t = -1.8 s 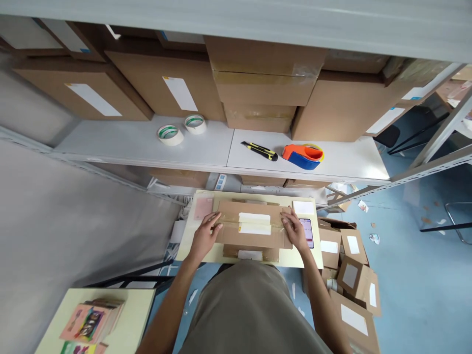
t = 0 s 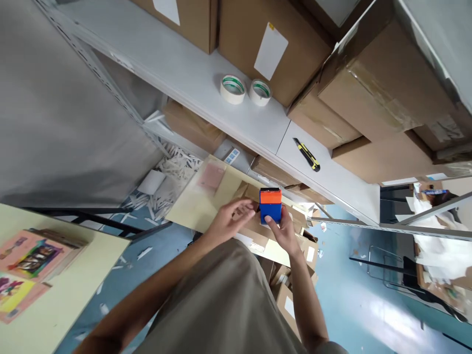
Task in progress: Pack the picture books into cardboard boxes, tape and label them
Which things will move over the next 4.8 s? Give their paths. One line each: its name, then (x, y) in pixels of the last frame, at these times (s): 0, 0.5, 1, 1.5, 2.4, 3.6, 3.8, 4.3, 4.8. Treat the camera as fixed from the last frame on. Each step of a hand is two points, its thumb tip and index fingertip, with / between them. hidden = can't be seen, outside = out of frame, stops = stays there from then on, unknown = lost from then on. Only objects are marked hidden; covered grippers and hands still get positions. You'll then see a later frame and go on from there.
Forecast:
brown cardboard box with white stickers: (251, 216) (251, 216) (251, 216) (253, 214) (256, 220) (261, 223) (265, 222) (268, 220) (270, 219)
orange and blue tape dispenser: (271, 206) (253, 216) (262, 219) (260, 215) (256, 208) (274, 220) (274, 221) (315, 236) (328, 244)
left hand: (254, 209)/(255, 203) (243, 195)/(244, 199) (230, 194)/(231, 200) (236, 196)/(235, 202) (253, 215)/(260, 196) (246, 213)/(247, 194) (248, 206)/(246, 205) (245, 202)/(242, 202) (247, 203)/(243, 208)
right hand: (266, 215)/(269, 209) (251, 229)/(257, 220) (258, 223)/(270, 226) unknown

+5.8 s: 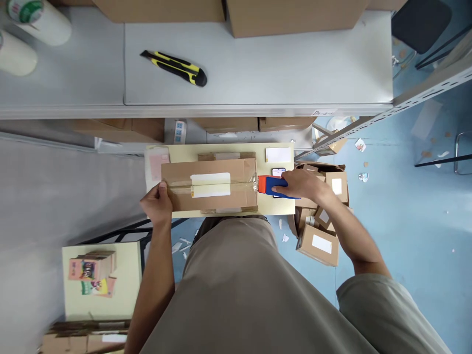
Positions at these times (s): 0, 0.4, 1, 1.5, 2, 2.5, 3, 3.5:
brown cardboard box with white stickers: (210, 186) (209, 187) (209, 187) (209, 187) (210, 189) (194, 189) (167, 179) (194, 183)
orange and blue tape dispenser: (281, 180) (281, 177) (263, 76) stops
left hand: (163, 185)/(169, 190) (155, 182)/(161, 181) (262, 125)/(263, 104) (168, 181)/(157, 173) (173, 185)/(173, 186) (172, 189)/(155, 180) (146, 198)/(131, 187) (164, 216)/(166, 209)

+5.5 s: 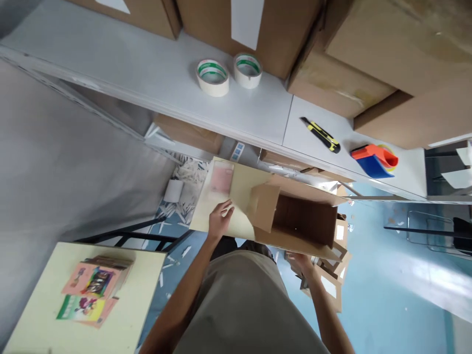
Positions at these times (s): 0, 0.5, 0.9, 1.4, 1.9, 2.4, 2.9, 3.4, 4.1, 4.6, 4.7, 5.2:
brown cardboard box with white stickers: hidden (297, 219) (297, 219) (297, 219) (297, 219) (296, 218) (289, 211) (287, 203) (287, 211) (288, 211) (286, 211) (285, 215)
pink picture book in translucent sleeve: (221, 178) (222, 176) (214, 172) (247, 181) (303, 215) (292, 216) (292, 216) hidden hidden hidden hidden hidden
left hand: (232, 207)/(232, 201) (215, 192)/(215, 183) unknown

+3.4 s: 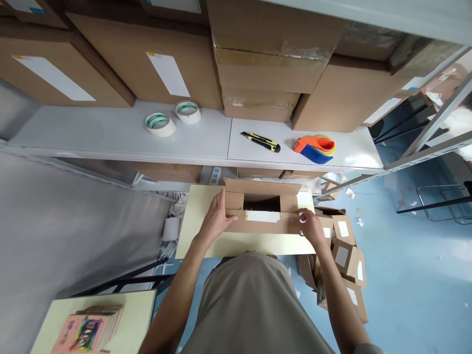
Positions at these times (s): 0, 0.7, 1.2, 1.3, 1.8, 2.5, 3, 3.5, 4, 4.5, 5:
brown cardboard box with white stickers: (261, 209) (263, 217) (263, 216) (260, 217) (260, 221) (259, 216) stops
orange and blue tape dispenser: (314, 148) (314, 148) (314, 148) (314, 148) (314, 148) (314, 148) (314, 148) (311, 151) (264, 194) (227, 225) (215, 233)
left hand: (235, 215)/(225, 186) (233, 214)/(236, 201) (232, 216)/(235, 208) (232, 216)/(235, 208) (231, 212)/(231, 210) (231, 210)/(235, 207) (281, 187)/(284, 188) (293, 190)/(297, 190) (255, 216)/(257, 213) (192, 213)/(212, 213) (186, 221)/(200, 226)
right hand: (295, 219)/(296, 214) (296, 218)/(300, 206) (296, 216)/(294, 213) (295, 215)/(293, 215) (295, 215)/(295, 217) (294, 213)/(292, 213) (314, 171)/(316, 163) (308, 163)/(314, 155) (257, 209)/(264, 202) (227, 238)/(237, 227) (212, 246)/(227, 234)

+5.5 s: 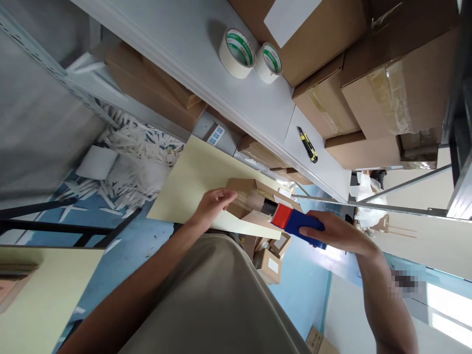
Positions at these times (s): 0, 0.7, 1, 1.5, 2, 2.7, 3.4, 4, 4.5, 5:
brown cardboard box with white stickers: (254, 204) (255, 202) (257, 205) (258, 206) (264, 208) (270, 207) (263, 206) (264, 206) (296, 217) (296, 217)
orange and blue tape dispenser: (298, 224) (282, 211) (282, 213) (280, 216) (287, 214) (280, 209) (325, 226) (300, 221) (316, 206) (335, 172)
left hand: (244, 196)/(239, 200) (245, 190)/(241, 195) (248, 202)/(238, 180) (253, 207)/(262, 180) (252, 206)/(260, 182) (253, 198)/(246, 194) (248, 195)/(244, 192) (251, 195)/(244, 193) (302, 206)/(305, 194) (330, 203)/(339, 192)
right hand: (295, 230)/(302, 232) (277, 212)/(290, 217) (277, 214)/(290, 219) (277, 217)/(290, 222) (282, 216)/(293, 218) (278, 211)/(281, 209) (326, 228)/(324, 231) (297, 223)/(296, 223) (318, 212)/(317, 210) (334, 179)/(333, 171)

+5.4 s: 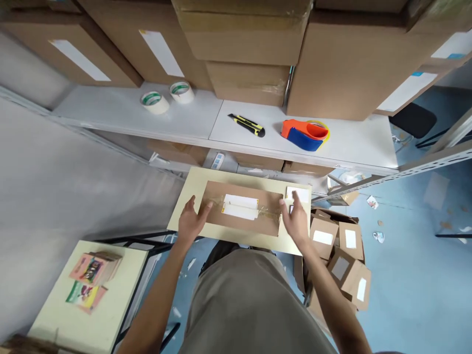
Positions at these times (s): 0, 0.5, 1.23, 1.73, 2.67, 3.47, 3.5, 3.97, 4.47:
brown cardboard box with white stickers: (242, 207) (238, 210) (236, 226) (244, 204) (234, 203) stops
white label sheet: (298, 195) (298, 195) (298, 195) (298, 195) (296, 193) (297, 192) (298, 192) (298, 192) (286, 188)
left hand: (210, 203)/(197, 195) (211, 201)/(209, 204) (200, 237)/(202, 227) (210, 232)/(211, 227) (287, 198)/(289, 198) (289, 192)/(287, 195) (289, 192)/(287, 195) (291, 187)/(289, 190) (285, 183)/(283, 187)
right hand: (283, 200)/(292, 189) (269, 213)/(276, 205) (267, 251)/(274, 242) (274, 237)/(271, 229) (305, 199)/(304, 197) (308, 195)/(306, 199) (309, 195)/(306, 199) (309, 192)/(304, 194) (293, 187)/(289, 189)

